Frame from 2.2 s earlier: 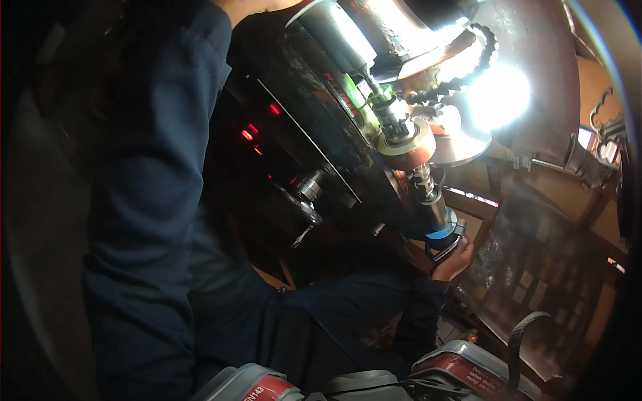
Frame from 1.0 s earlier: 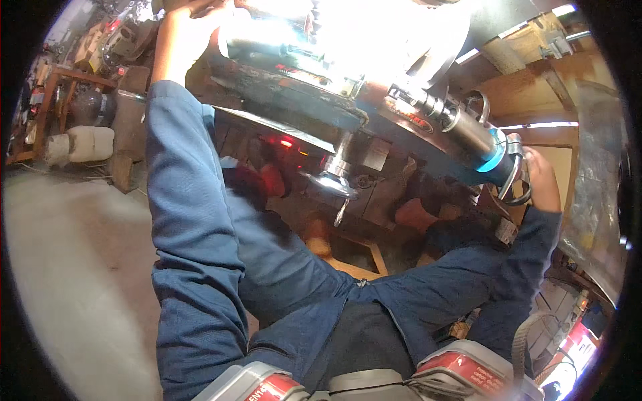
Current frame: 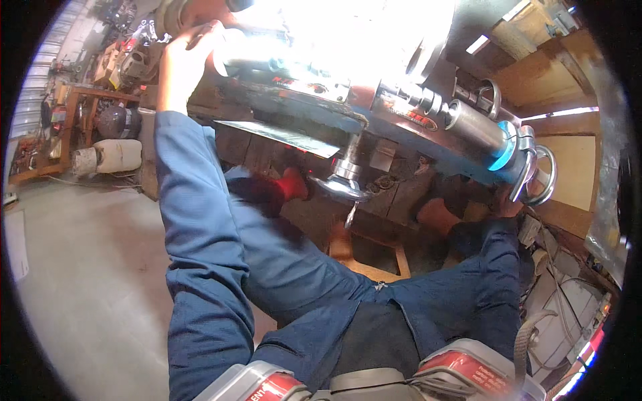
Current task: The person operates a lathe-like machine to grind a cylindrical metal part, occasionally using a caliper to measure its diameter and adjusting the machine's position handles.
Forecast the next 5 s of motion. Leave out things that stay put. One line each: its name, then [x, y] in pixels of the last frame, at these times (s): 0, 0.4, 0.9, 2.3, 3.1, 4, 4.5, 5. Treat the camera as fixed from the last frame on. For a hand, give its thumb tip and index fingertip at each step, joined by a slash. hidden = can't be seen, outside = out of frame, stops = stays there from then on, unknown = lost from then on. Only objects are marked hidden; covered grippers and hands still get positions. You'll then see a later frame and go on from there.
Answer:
chrome spoked handwheel: [540, 175] [539, 177] [542, 178] [557, 186] [552, 180] [554, 182] [552, 182] [542, 189]
rocking work carriage with mounted camshaft: [364, 90] [365, 91] [373, 91] [413, 82] [404, 79] [403, 81] [392, 84] [371, 104]
right hand: [501, 183]/[509, 177] [511, 177]/[520, 168] [551, 179]/[564, 168] [541, 134]/[540, 152] [562, 175]/[556, 172] [527, 176]/[519, 169] [514, 161]/[510, 153] [571, 192]/[569, 170]

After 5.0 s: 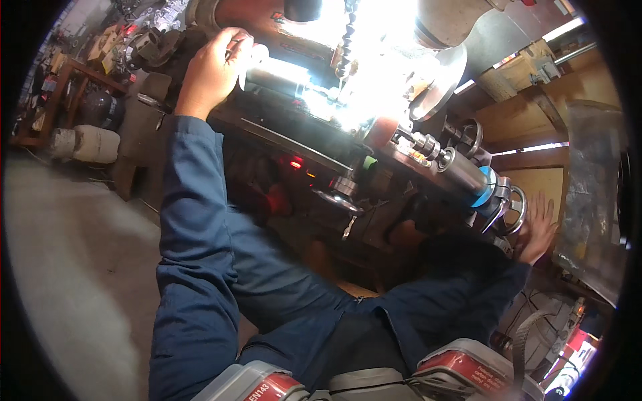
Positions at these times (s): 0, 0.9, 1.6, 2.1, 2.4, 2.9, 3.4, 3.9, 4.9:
chrome spoked handwheel: [512, 211] [511, 214] [514, 209] [512, 211] [509, 205] [505, 202] [507, 198] stops
rocking work carriage with mounted camshaft: [381, 131] [411, 137] [362, 122] [383, 130] [381, 127] [389, 124] [391, 124] [395, 123] [376, 111]
left hand: [247, 41]/[244, 33] [245, 111]/[238, 110] [254, 126]/[251, 119] [260, 36]/[255, 33] [255, 30]/[249, 27] [265, 31]/[255, 30] stops
right hand: [538, 212]/[536, 194] [528, 192]/[518, 177] [525, 188]/[508, 177] [531, 183]/[515, 170] [536, 186]/[521, 159] [522, 213]/[529, 176] [523, 194]/[523, 184] [504, 211]/[512, 207] [304, 222]/[288, 217]

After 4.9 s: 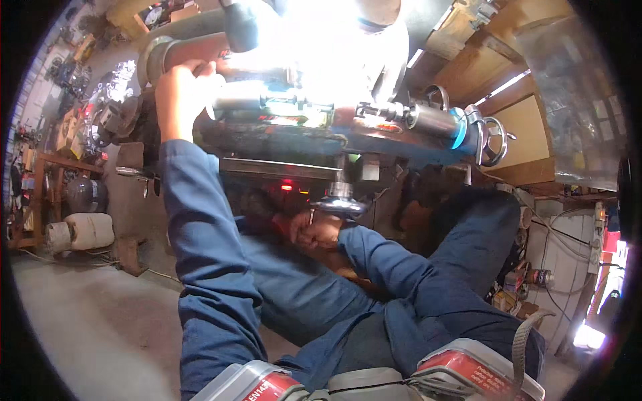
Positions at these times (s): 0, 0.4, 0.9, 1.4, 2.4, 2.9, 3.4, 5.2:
rocking work carriage with mounted camshaft: [344, 110] [331, 118] [327, 115] [331, 117] [349, 112] [359, 112] [388, 106] [369, 110]
left hand: [214, 65]/[208, 71] [210, 66]/[202, 68] [210, 64]/[200, 65] [211, 64]/[200, 66] [193, 67]/[192, 66] [184, 60]/[194, 64] [207, 146]/[207, 152] [249, 151]/[237, 149]
right hand: [312, 240]/[296, 241] [315, 240]/[307, 238] [313, 240]/[309, 242] [482, 154]/[481, 146] [496, 118]/[494, 113] [505, 121]/[504, 114] [506, 120]/[506, 114] [498, 117]/[495, 112]

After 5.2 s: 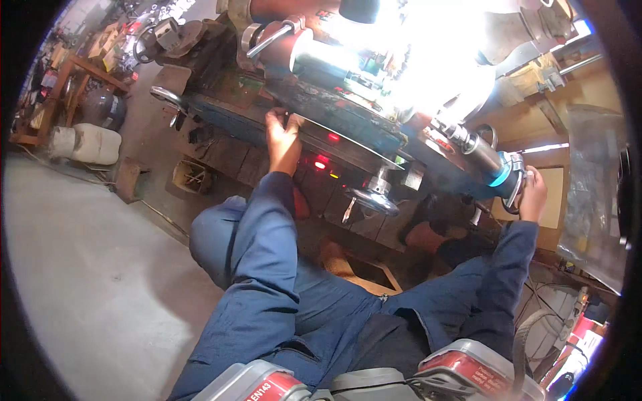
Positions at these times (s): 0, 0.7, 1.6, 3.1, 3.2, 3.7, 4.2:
rocking work carriage with mounted camshaft: [418, 120] [394, 113] [413, 106] [419, 106] stops
left hand: [297, 116]/[285, 110] [279, 121]/[276, 117] [288, 21]/[279, 18] [275, 22]/[272, 11] [275, 22]/[271, 11] [275, 22]/[271, 11] [265, 24]/[260, 18]
right hand: [530, 172]/[528, 166] [530, 181]/[532, 174] [531, 178]/[532, 171] [530, 181]/[530, 170] [529, 179]/[528, 169] [528, 173]/[524, 168] [516, 202]/[527, 202]

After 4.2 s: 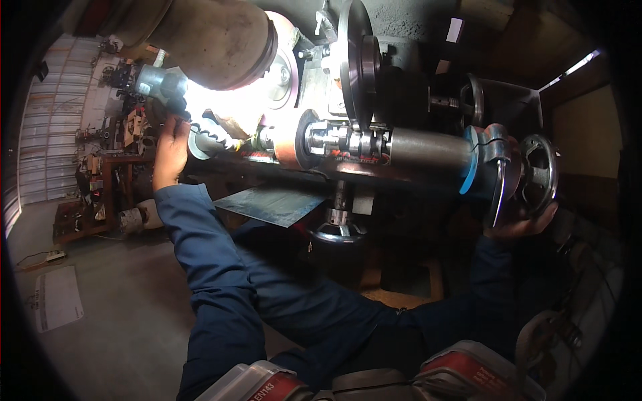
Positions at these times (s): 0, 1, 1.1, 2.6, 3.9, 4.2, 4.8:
left hand: [183, 124]/[183, 117] [171, 159]/[175, 145] [171, 159]/[175, 146] [177, 138]/[175, 127] [181, 129]/[184, 125] [185, 124]/[188, 117] [184, 125]/[186, 120]
right hand: [526, 198]/[550, 189] [546, 191]/[552, 165] [547, 187]/[552, 161] [541, 207]/[554, 192] [535, 122]/[540, 119] [552, 183]/[560, 153] [542, 141]/[538, 128]

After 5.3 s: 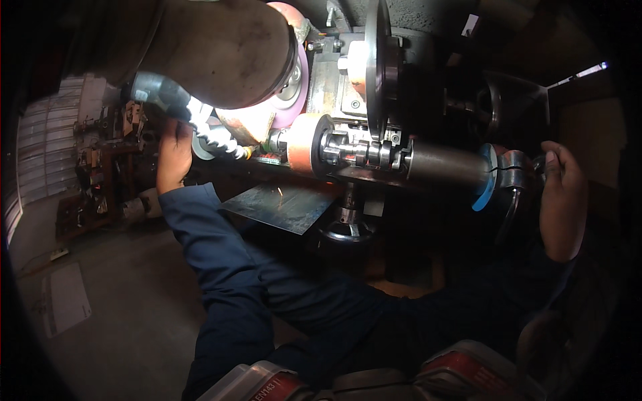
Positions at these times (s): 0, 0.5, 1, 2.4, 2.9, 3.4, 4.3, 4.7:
chrome spoked handwheel: [544, 177] hidden hidden [544, 179] [547, 185] [546, 181] [548, 194] [547, 187]
left hand: [185, 123]/[187, 114] [183, 137]/[185, 127] [182, 142]/[183, 122] [183, 142]/[185, 127] [180, 137]/[181, 124] [177, 141]/[181, 123] [188, 120]/[191, 115] [192, 113]/[192, 104]
right hand: [554, 150]/[549, 145] [554, 158]/[547, 150] [561, 184]/[563, 161] [554, 152]/[549, 148] [561, 189]/[561, 166] [560, 169]/[556, 152] [560, 205]/[564, 183] [561, 178]/[560, 156]

